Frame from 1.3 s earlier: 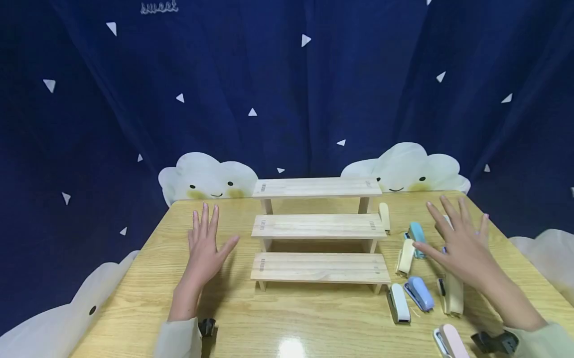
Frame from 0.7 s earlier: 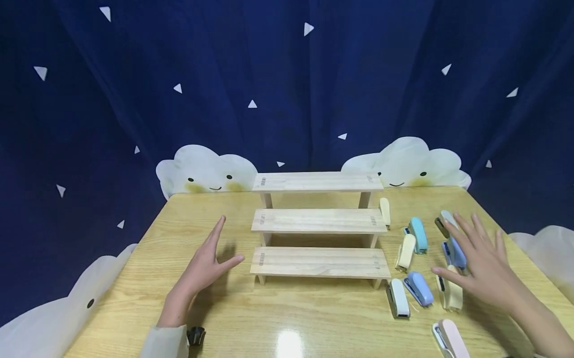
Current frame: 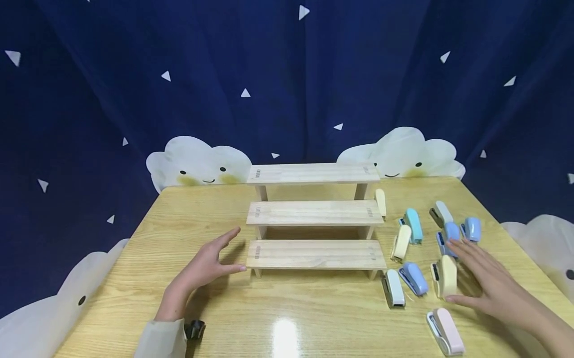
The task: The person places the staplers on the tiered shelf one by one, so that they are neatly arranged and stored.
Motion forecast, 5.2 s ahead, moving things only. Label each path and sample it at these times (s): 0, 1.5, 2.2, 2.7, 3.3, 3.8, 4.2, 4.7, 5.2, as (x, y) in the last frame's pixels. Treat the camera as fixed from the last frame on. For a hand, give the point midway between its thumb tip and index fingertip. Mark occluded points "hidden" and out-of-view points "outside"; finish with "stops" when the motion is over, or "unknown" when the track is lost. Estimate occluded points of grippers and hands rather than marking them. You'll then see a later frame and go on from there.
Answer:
cream stapler: (446, 277) (448, 273) (441, 245) (393, 203) (333, 177) (301, 165) (283, 164) (271, 163) (268, 163)
right hand: (448, 270) (451, 272) (446, 245) (396, 201) (338, 176) (304, 165) (284, 162) (274, 161) (270, 163)

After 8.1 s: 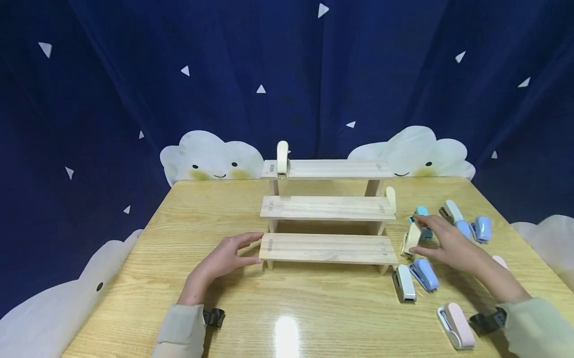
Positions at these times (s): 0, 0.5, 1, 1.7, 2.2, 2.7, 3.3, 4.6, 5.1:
cream stapler: (411, 240) (410, 240) (411, 239) (420, 216) (424, 187) (398, 168) (348, 156) (312, 158) (311, 158)
right hand: (414, 233) (412, 236) (413, 236) (426, 216) (426, 187) (404, 166) (354, 153) (313, 158) (312, 158)

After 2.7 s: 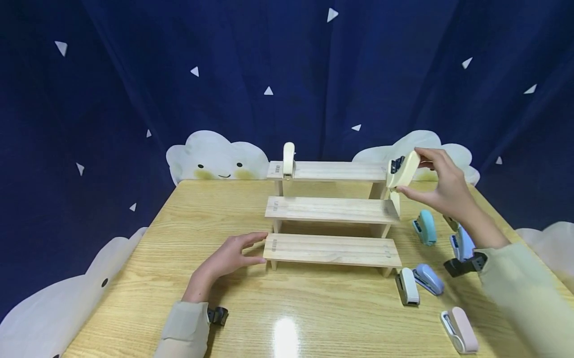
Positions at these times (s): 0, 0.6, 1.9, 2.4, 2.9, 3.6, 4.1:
cream stapler: (404, 171) (354, 158) (318, 160) stops
right hand: (410, 169) (360, 156) (319, 159) (318, 159) (323, 158) (379, 153) (405, 163)

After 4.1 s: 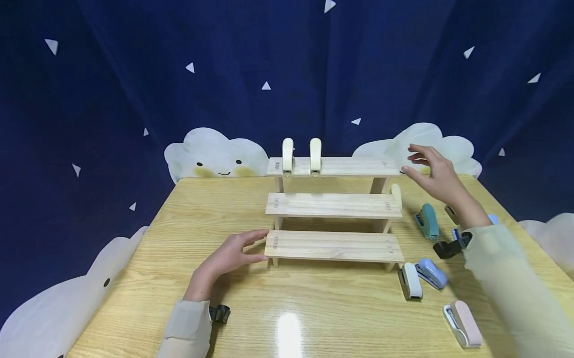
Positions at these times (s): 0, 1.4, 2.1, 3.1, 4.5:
cream stapler: (396, 197) (396, 197) (402, 193) (419, 158) (349, 157)
right hand: (407, 157) (398, 196) (405, 194) (424, 159) (354, 156)

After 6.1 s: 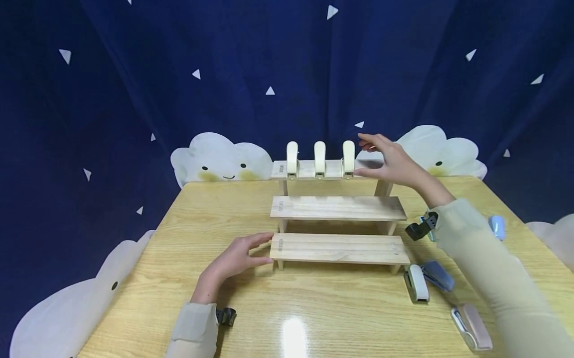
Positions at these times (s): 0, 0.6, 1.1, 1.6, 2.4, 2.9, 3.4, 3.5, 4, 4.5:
turquoise stapler: (433, 224) (433, 224) (433, 224) (432, 222) (431, 222) (429, 222) (426, 221) (427, 218) (421, 215) (424, 202)
right hand: (359, 154) (404, 167) (429, 196) (435, 219) (434, 221) (431, 221) (429, 220) (429, 217) (422, 213) (428, 201)

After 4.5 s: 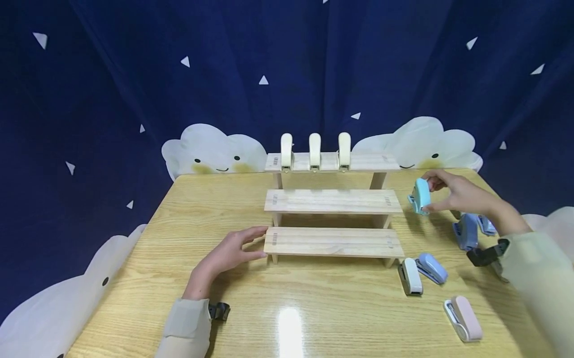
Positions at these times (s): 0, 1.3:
turquoise stapler: (421, 196) (375, 149)
right hand: (424, 195) (379, 147)

